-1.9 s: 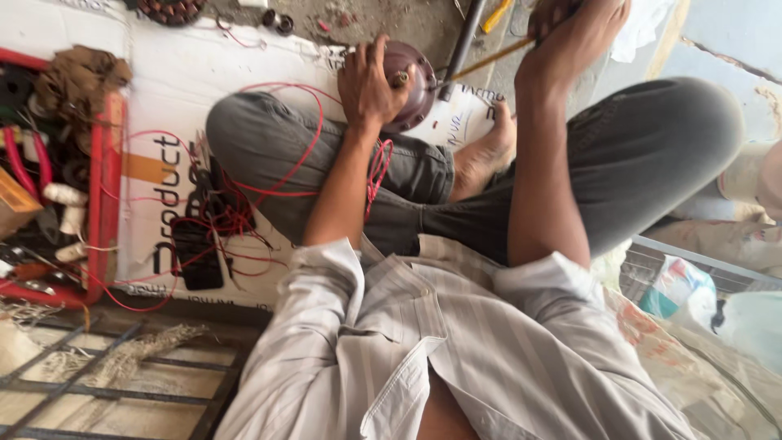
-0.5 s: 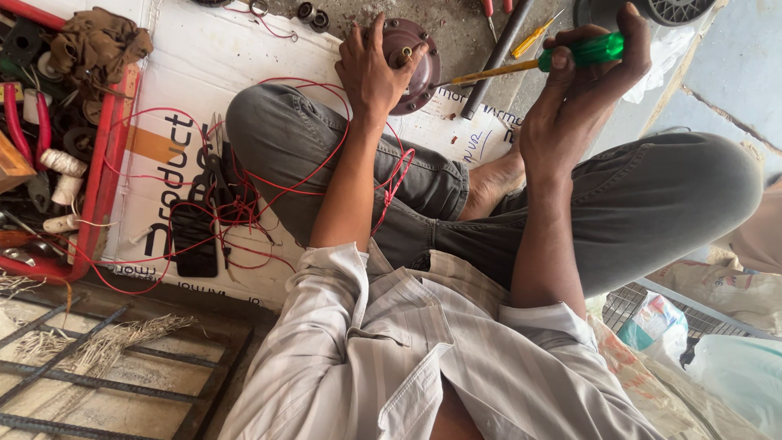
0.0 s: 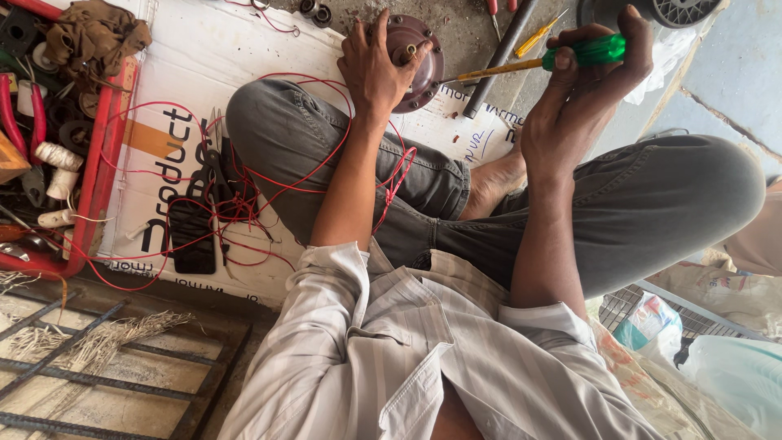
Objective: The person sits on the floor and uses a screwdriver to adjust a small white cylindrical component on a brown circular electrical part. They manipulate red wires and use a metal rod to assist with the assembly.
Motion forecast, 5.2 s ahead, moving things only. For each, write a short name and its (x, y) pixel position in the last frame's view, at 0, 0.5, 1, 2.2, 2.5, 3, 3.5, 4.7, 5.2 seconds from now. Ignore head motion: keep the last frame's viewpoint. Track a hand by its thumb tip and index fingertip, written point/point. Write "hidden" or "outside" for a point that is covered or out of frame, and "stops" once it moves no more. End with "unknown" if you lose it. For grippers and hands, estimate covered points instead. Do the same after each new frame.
brown round fan motor housing: (404, 62) (404, 62) (408, 65) (407, 73) (408, 72) (414, 71) (411, 67) (398, 63) (397, 42)
long green-handled screwdriver: (540, 62) (539, 61) (510, 22) (492, 78) (505, 83) (485, 96) (503, 94) hidden outside
left hand: (429, 49)/(382, 9) (430, 50)/(383, 8) (432, 56)/(385, 5) (427, 71)/(399, 16) (430, 64)/(405, 12) (431, 59)/(409, 9) (431, 60)/(408, 10) (419, 44)/(381, 16) (433, 13)/outside
right hand: (569, 52)/(626, 27) (564, 52)/(620, 22) outside (530, 25)/(517, 51) (575, 40)/(545, 85) (555, 75)/(537, 109) (579, 73)/(546, 113) unknown

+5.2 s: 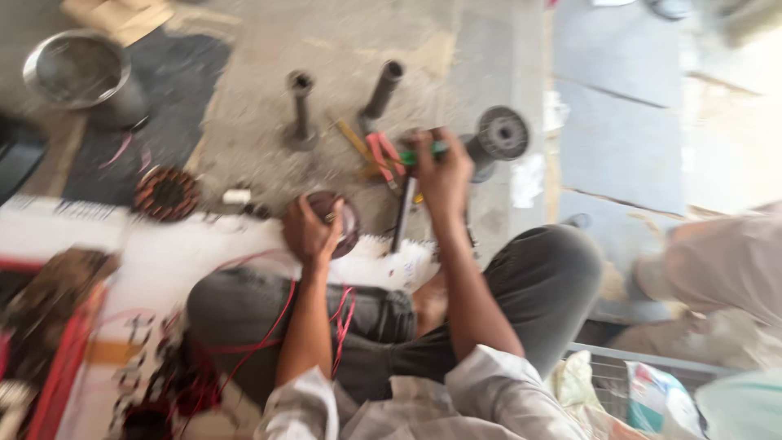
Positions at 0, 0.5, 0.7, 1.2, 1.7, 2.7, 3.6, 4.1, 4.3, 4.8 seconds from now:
brown round fan motor housing: (325, 225) (334, 223) (333, 219) (336, 214) (334, 200) (328, 198) (268, 198) (286, 206) (296, 206) (341, 211)
long green-handled screwdriver: (401, 158) (368, 138) (371, 131) (374, 142) stops
left hand: (343, 201)/(306, 195) (353, 207)/(306, 191) (350, 212)/(305, 184) (317, 188)/(312, 192) (316, 177)/(309, 172) (352, 178)/(350, 177) (272, 171)/(273, 172) (305, 180)/(301, 176) (317, 183)/(314, 179) (365, 195)/(363, 190)
right hand: (420, 135)/(421, 135) (376, 178)/(371, 165) (384, 187)/(374, 166) (356, 212)/(363, 189) (356, 196)/(361, 175) (343, 192)/(350, 186) (384, 218)/(396, 211) (385, 225)/(399, 214) (370, 236)/(385, 222) (371, 248)/(388, 222)

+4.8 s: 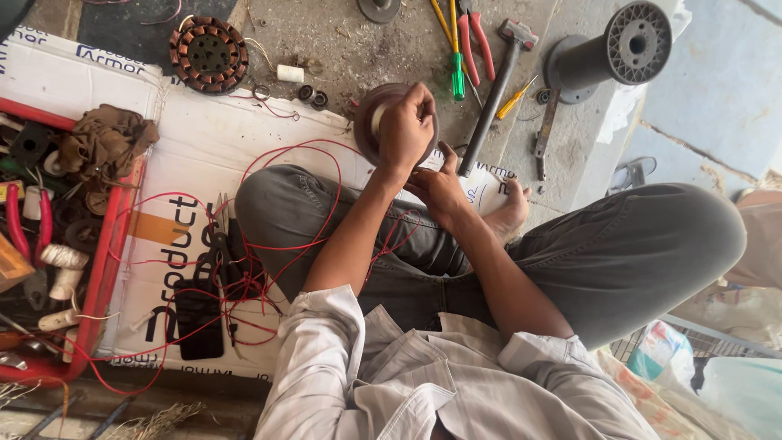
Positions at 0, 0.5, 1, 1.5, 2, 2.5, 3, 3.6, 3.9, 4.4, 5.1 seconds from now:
brown round fan motor housing: (395, 126) (406, 127) (408, 131) (408, 145) (403, 139) (405, 138) (404, 142) (397, 139) stops
left hand: (428, 111)/(428, 106) (436, 118)/(438, 113) (400, 106)/(394, 93) (415, 132)/(415, 122) (406, 126)/(404, 118) (408, 131)/(403, 121) (407, 130)/(401, 124) stops
right hand: (417, 175)/(441, 145) (410, 184)/(448, 145) (424, 151)/(444, 131) (423, 132)/(428, 127) (411, 135)/(429, 113) (415, 132)/(429, 114) (418, 139)/(437, 113) (409, 137)/(426, 129) (413, 138)/(422, 127) (413, 132)/(426, 120) (425, 141)/(432, 123)

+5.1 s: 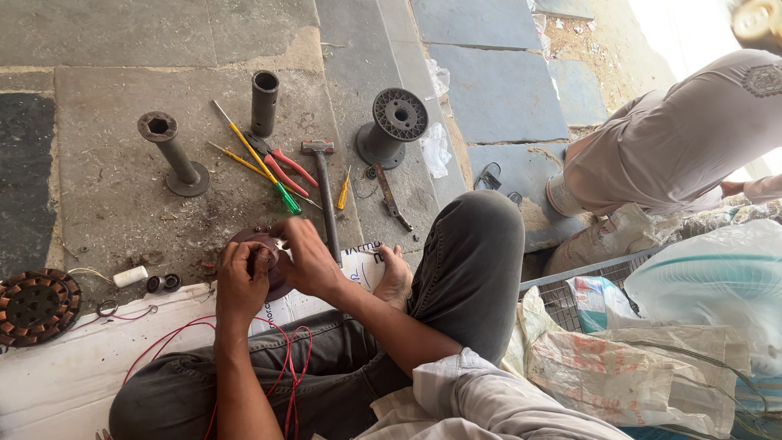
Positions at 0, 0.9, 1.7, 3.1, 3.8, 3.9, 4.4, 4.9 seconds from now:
brown round fan motor housing: (259, 264) (261, 262) (273, 252) (276, 254) (278, 251) (277, 251) (281, 251) (272, 256)
left hand: (265, 250)/(262, 249) (267, 249)/(265, 246) (278, 240)/(274, 239) (285, 241)/(281, 239) (284, 241)/(279, 238) (283, 241)/(278, 238) (282, 237)/(278, 234) (295, 239)/(281, 242)
right hand: (285, 252)/(280, 236) (280, 257)/(272, 239) (295, 224)/(304, 243) (298, 233)/(305, 244) (303, 228)/(303, 242) (298, 238)/(296, 240) (297, 240)/(296, 236) (294, 240)/(291, 232)

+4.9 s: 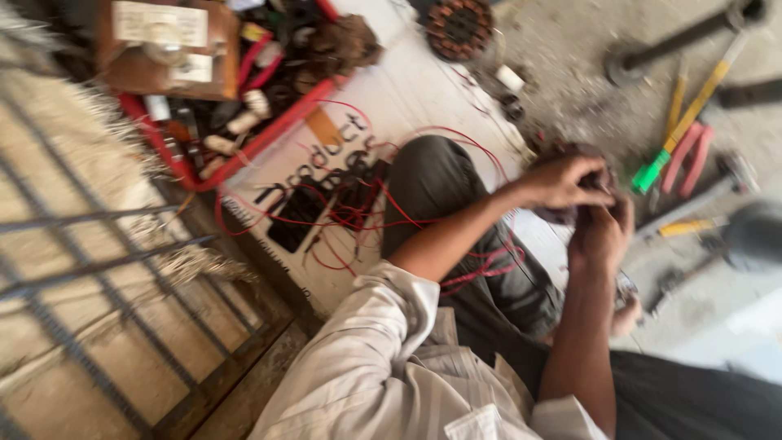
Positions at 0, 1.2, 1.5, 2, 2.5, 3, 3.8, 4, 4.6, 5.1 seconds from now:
brown round fan motor housing: (572, 183) (585, 187) (589, 189) (588, 179) (585, 180) (562, 200) (535, 217) (525, 222) (541, 221) (542, 225)
small yellow tester screwdriver: (687, 227) (687, 227) (687, 227) (684, 224) (721, 243) (614, 208) (536, 71) (518, 77) (543, 77) (573, 90)
small grimy wad: hidden hidden hidden hidden hidden hidden (507, 79) (507, 79) (518, 80) (552, 128)
left hand: (609, 200)/(593, 186) (605, 186)/(605, 186) (598, 149)/(601, 146) (595, 196)/(604, 176) (595, 194)/(608, 177) (592, 186)/(578, 176) (563, 183)/(553, 180) (551, 187)/(547, 181) (571, 184)/(550, 187) (556, 191)/(551, 186)
right hand: (595, 197)/(606, 191) (613, 198)/(613, 193) (670, 193)/(662, 193) (683, 228)/(691, 220) (706, 235)/(725, 234) (605, 219)/(602, 217) (515, 85)/(530, 70) (504, 83)/(513, 69) (527, 83)/(526, 78) (557, 132)/(562, 127)

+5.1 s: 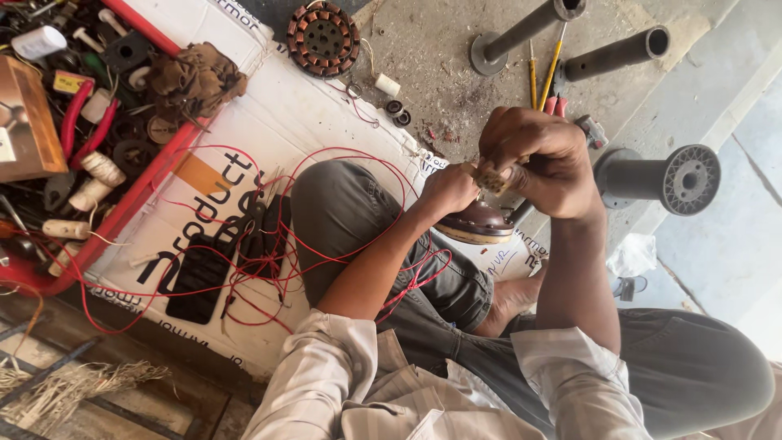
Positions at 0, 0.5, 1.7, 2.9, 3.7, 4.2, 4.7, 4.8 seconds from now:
brown round fan motor housing: (474, 220) (477, 216) (475, 235) (485, 238) (490, 234) (484, 226) stops
small yellow tester screwdriver: (479, 102) (533, 127) (587, 235) (531, 239) (537, 229) (542, 222) (545, 222) hidden
small grimy wad: (492, 178) (500, 142) hidden hidden hidden hidden hidden hidden
left hand: (478, 184)/(472, 178) (488, 176)/(471, 178) (507, 204)/(487, 208) (517, 202)/(501, 213) (515, 197)/(508, 199) (517, 190)/(503, 197) (524, 191)/(508, 194) (525, 193)/(507, 194)
right hand: (497, 179)/(499, 172) (500, 137)/(505, 139) (587, 245)/(595, 226) (529, 240)/(533, 233) (531, 238)/(532, 231) (541, 235)/(541, 217) (542, 231)/(540, 228) (542, 231)/(541, 228)

